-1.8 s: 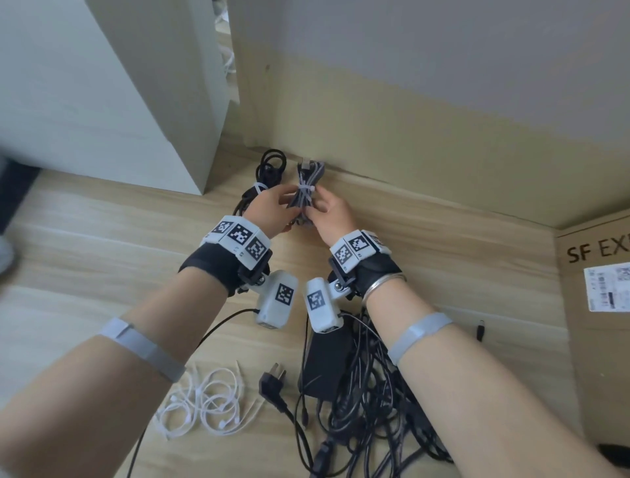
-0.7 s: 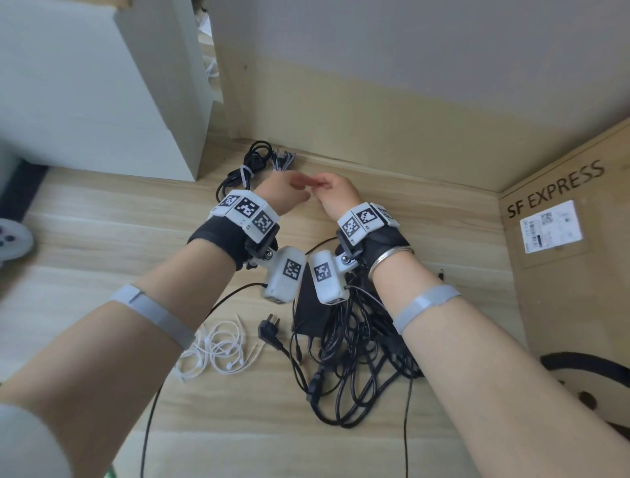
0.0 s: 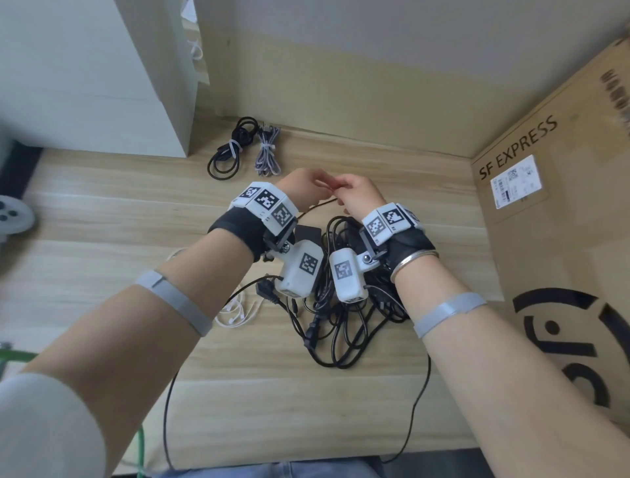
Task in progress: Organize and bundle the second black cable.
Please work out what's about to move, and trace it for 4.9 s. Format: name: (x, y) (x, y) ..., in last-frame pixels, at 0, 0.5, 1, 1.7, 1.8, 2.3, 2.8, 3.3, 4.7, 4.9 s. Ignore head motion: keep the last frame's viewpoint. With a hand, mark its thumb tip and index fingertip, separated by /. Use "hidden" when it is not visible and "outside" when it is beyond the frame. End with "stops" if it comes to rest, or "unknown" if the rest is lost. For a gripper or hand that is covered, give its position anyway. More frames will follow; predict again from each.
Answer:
left hand: (331, 190)/(341, 186) (352, 220)/(353, 220) (355, 228)/(351, 237) (339, 238)/(350, 232) (337, 241)/(349, 226) (334, 242)/(357, 228) (359, 245)/(359, 237) (353, 207)/(350, 205) (315, 174)/(318, 189) (314, 175)/(317, 189)
right hand: (337, 187)/(325, 181) (373, 228)/(352, 217) (379, 232)/(367, 225) (399, 241)/(373, 238) (398, 246)/(382, 252) (404, 251)/(386, 254) (407, 251)/(389, 249) (393, 255)/(396, 226) (322, 219)/(310, 191) (328, 222)/(318, 208)

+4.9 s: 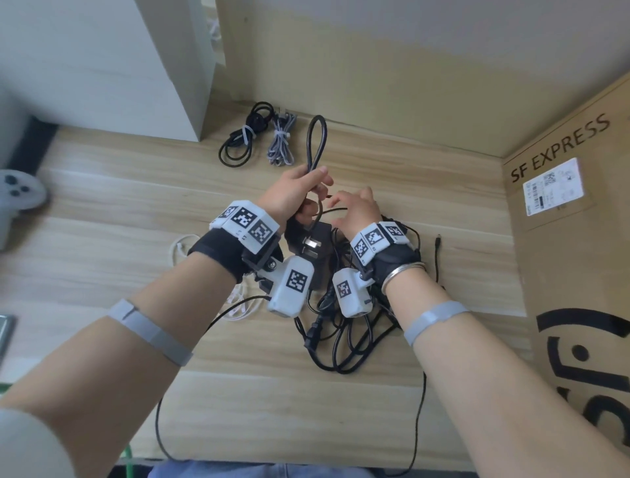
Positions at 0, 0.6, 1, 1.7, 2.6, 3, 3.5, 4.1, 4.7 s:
black power cable with plug: (314, 181) (316, 194) (334, 181) (318, 190) (192, 212) (176, 213) (208, 201) (268, 203) (264, 215)
white zip tie: hidden hidden hidden hidden hidden hidden (246, 212) (288, 212) (278, 209)
left hand: (326, 167)/(328, 183) (332, 208)/(323, 210) (347, 189)/(342, 205) (332, 200)/(324, 210) (208, 207)/(200, 221) (194, 209)/(184, 222) (221, 195)/(219, 202) (283, 202)/(280, 206) (280, 222)/(255, 207)
right hand: (339, 218)/(330, 203) (356, 185)/(357, 177) (370, 162)/(359, 168) (347, 172)/(332, 166) (217, 235)/(204, 238) (209, 256)/(199, 257) (252, 209)/(257, 214) (286, 212)/(288, 225) (277, 212)/(287, 220)

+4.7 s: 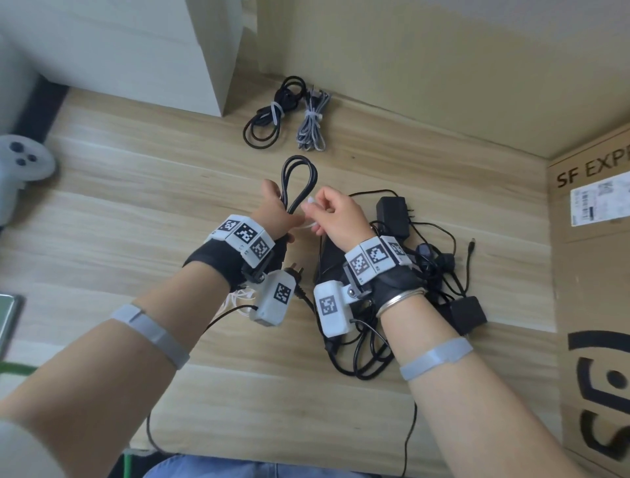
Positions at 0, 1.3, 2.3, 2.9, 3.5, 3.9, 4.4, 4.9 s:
black power cable with plug: (290, 205) (295, 213) (293, 211) (294, 213) (295, 212) (295, 212) (296, 211) (312, 189)
white zip tie: (309, 202) (302, 197) (303, 196) (304, 199) (308, 196) (288, 202) (294, 207) (315, 185)
left hand: (308, 215)/(281, 196) (292, 201)/(290, 200) (287, 201)/(286, 200) (296, 202)/(297, 195) (294, 209)/(290, 205) (293, 209)/(290, 206) (290, 208)/(292, 206) (310, 189)/(301, 184)
right hand: (307, 204)/(318, 215) (306, 199)/(302, 204) (311, 196)/(304, 202) (298, 199)/(305, 203) (332, 182)/(329, 203) (292, 196)/(304, 218) (304, 196)/(310, 218) (332, 187)/(317, 185)

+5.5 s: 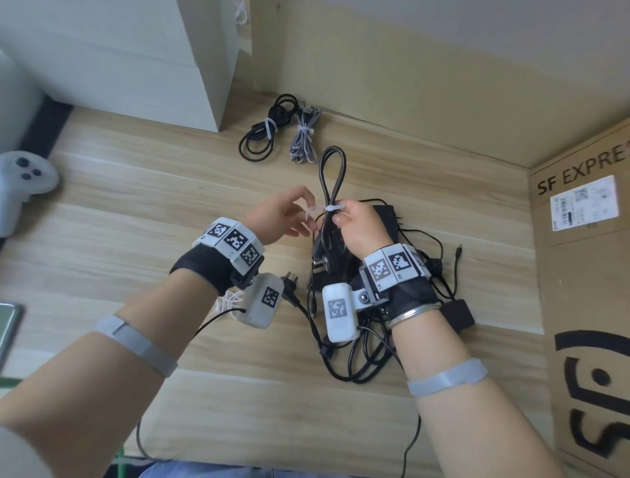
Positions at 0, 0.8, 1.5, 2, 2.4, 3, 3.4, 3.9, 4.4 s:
black power cable with plug: (330, 210) (332, 227) (330, 233) (330, 237) (328, 229) (328, 225) (331, 212) (325, 187) (341, 164)
white zip tie: (332, 208) (332, 221) (331, 228) (331, 232) (326, 221) (333, 220) (333, 208) (332, 190) (344, 165)
left hand: (304, 211)/(314, 210) (324, 214)/(325, 216) (322, 216)/(321, 217) (327, 221)/(327, 223) (318, 204)/(316, 204) (331, 213)/(331, 209) (333, 221)/(329, 194) (328, 194)/(326, 176) (349, 171)/(337, 156)
right hand: (336, 215)/(326, 212) (337, 233)/(328, 225) (337, 234)/(333, 225) (335, 238)/(327, 234) (335, 230)/(328, 221) (334, 224)/(336, 223) (335, 212)/(335, 225) (353, 200)/(350, 213) (350, 179)/(344, 175)

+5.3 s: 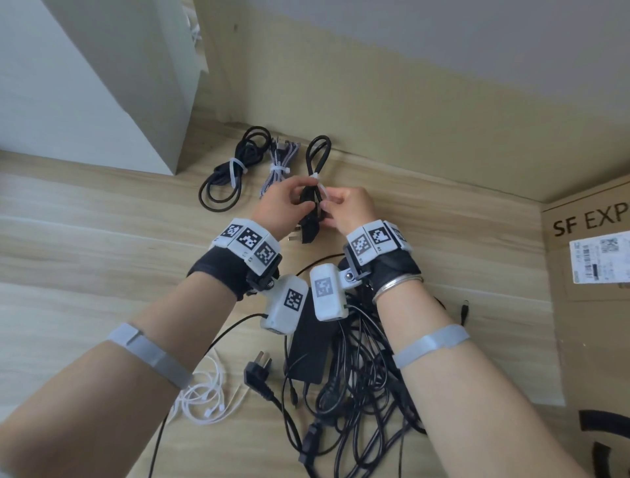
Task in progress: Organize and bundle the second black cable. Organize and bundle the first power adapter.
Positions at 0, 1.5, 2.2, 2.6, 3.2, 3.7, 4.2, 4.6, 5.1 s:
black power cable with plug: (313, 187) (322, 282) stops
black power adapter with cord: (377, 304) (377, 304) (374, 292) (375, 283) (383, 273) (338, 235) (375, 323) (382, 321) (362, 256)
left hand: (310, 203)/(318, 183) (347, 264)/(361, 250) (344, 315)/(350, 297) (347, 311)/(353, 294) (384, 255)/(363, 240) (342, 226)/(317, 205) (368, 320)/(382, 295) (374, 323)/(394, 298) (356, 250)/(352, 234)
right hand: (323, 207)/(319, 192) (366, 265)/(355, 254) (391, 300)/(380, 264) (355, 292)/(387, 277) (369, 313)/(406, 254) (413, 306)/(402, 297) (417, 270)/(402, 277) (394, 297)/(372, 301) (352, 324)/(350, 315)

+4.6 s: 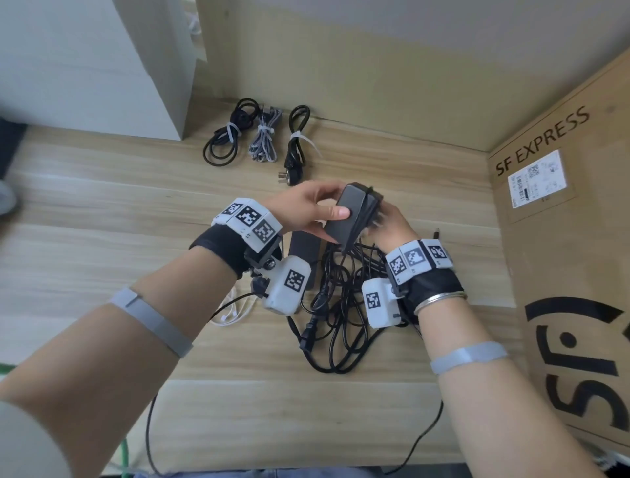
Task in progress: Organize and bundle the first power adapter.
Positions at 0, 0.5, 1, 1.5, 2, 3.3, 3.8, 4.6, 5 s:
black power adapter with cord: (352, 214) (333, 165) (332, 191) (346, 202) (330, 156) (351, 192) (336, 149) (321, 147) (337, 187)
left hand: (346, 212)/(359, 196) (328, 162)/(325, 153) (328, 195)/(330, 171) (337, 199)/(347, 186) (326, 155)/(322, 147) (347, 190)/(352, 177) (336, 155)/(333, 141) (323, 150)/(308, 133) (333, 194)/(335, 170)
right hand: (363, 208)/(347, 212) (332, 229)/(331, 225) (371, 189)/(356, 190) (365, 197)/(352, 204) (333, 226)/(328, 226) (363, 201)/(351, 202) (358, 217)/(360, 225) (367, 223)/(339, 220) (392, 178)/(365, 176)

